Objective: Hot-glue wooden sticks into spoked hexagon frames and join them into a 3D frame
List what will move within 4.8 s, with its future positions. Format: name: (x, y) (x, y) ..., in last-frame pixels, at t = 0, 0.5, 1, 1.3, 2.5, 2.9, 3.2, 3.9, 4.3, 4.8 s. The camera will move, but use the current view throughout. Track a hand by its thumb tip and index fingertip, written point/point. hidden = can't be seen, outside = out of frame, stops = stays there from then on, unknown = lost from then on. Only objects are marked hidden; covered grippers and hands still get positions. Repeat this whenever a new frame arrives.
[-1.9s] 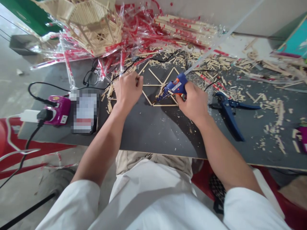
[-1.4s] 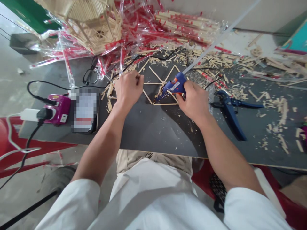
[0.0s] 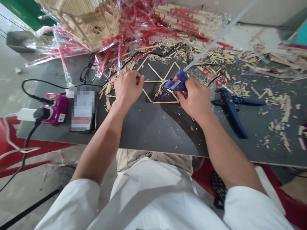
blue hot glue gun: (176, 83) (176, 83) (189, 78) (187, 67) (155, 59) stops
left hand: (141, 78)/(141, 82) (141, 77)/(141, 81) (133, 83)/(134, 83) (136, 86)/(134, 88) stops
right hand: (178, 93)/(177, 85) (178, 93)/(178, 86) (180, 88)/(188, 79) (179, 79)/(189, 68) (156, 65)/(158, 61) (154, 64)/(156, 59) (156, 62)/(157, 60) (156, 62)/(156, 59) (155, 63)/(156, 58) (155, 66)/(156, 58)

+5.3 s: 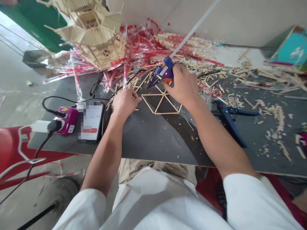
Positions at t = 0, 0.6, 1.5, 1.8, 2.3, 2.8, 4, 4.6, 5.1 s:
blue hot glue gun: (164, 72) (165, 84) (161, 89) (161, 88) (162, 89) (162, 90) (168, 135) (164, 132) (164, 131)
left hand: (139, 99)/(137, 100) (147, 108)/(142, 106) stops
right hand: (163, 81)/(165, 70) (166, 93)/(167, 85) (165, 94)/(169, 93) (168, 94)/(171, 92) (166, 95)/(174, 92) (165, 96)/(172, 93) (172, 135)/(167, 131) (172, 132)/(167, 131) (171, 130)/(169, 131)

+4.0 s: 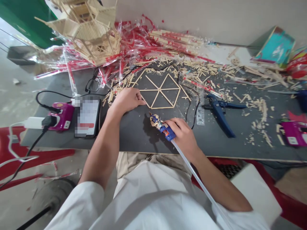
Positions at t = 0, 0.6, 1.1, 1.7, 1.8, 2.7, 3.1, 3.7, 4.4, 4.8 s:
blue hot glue gun: (164, 128) (161, 125) (161, 125) (161, 125) (161, 125) (162, 126) (184, 115) (213, 48) (248, 54) (236, 54)
left hand: (145, 104)/(139, 103) (145, 103)/(139, 103) (145, 104)/(139, 103) (145, 104)/(139, 103) (145, 104)/(139, 103) (145, 103)/(139, 103) (145, 103)/(138, 103) (136, 92)/(133, 93) (128, 98)/(128, 102) (127, 108)/(127, 109)
right hand: (168, 128)/(163, 125) (168, 125)/(163, 125) (167, 124)/(165, 125) (167, 123)/(166, 125) (167, 123)/(166, 125) (170, 124)/(167, 126) (183, 118)/(184, 112) (195, 62)/(202, 65) (235, 69)/(245, 72) (227, 67)/(233, 71)

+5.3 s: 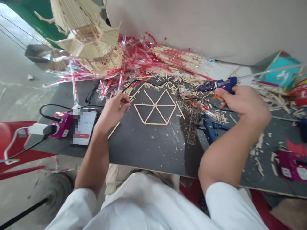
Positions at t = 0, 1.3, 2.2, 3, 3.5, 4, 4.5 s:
blue hot glue gun: (221, 86) (216, 83) (216, 97) (210, 108) stops
left hand: (129, 104)/(129, 103) (142, 93)/(140, 94) stops
right hand: (217, 93)/(221, 100) (212, 91)/(217, 98) (217, 98)/(216, 108) (146, 95)/(147, 96) (148, 95)/(148, 96) (149, 94)/(150, 94) (149, 94)/(150, 94)

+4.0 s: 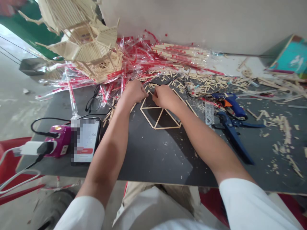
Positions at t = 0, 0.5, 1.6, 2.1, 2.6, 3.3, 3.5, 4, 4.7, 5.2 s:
right hand: (155, 96)/(155, 96) (155, 96)/(156, 95) (156, 95)/(156, 96) (167, 88)/(166, 91) (155, 102)/(150, 105) (149, 107)/(147, 109) (149, 108)/(146, 110) (148, 108)/(146, 110) (152, 104)/(149, 105) (156, 98)/(153, 96)

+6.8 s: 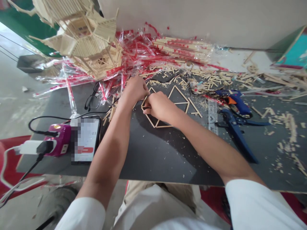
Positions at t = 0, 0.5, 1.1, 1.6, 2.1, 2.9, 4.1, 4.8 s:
left hand: (145, 93)/(149, 94) (146, 93)/(148, 94) (146, 93)/(148, 93) (146, 93)/(148, 94) (148, 94)/(149, 94) (154, 92)/(149, 95) (149, 94)/(149, 94) (149, 93)/(149, 94)
right hand: (147, 111)/(146, 110) (148, 111)/(146, 110) (148, 111)/(146, 110) (148, 111)/(147, 112) (158, 115)/(152, 113) (156, 126)/(153, 126) (154, 114)/(150, 116) (148, 106)/(144, 108)

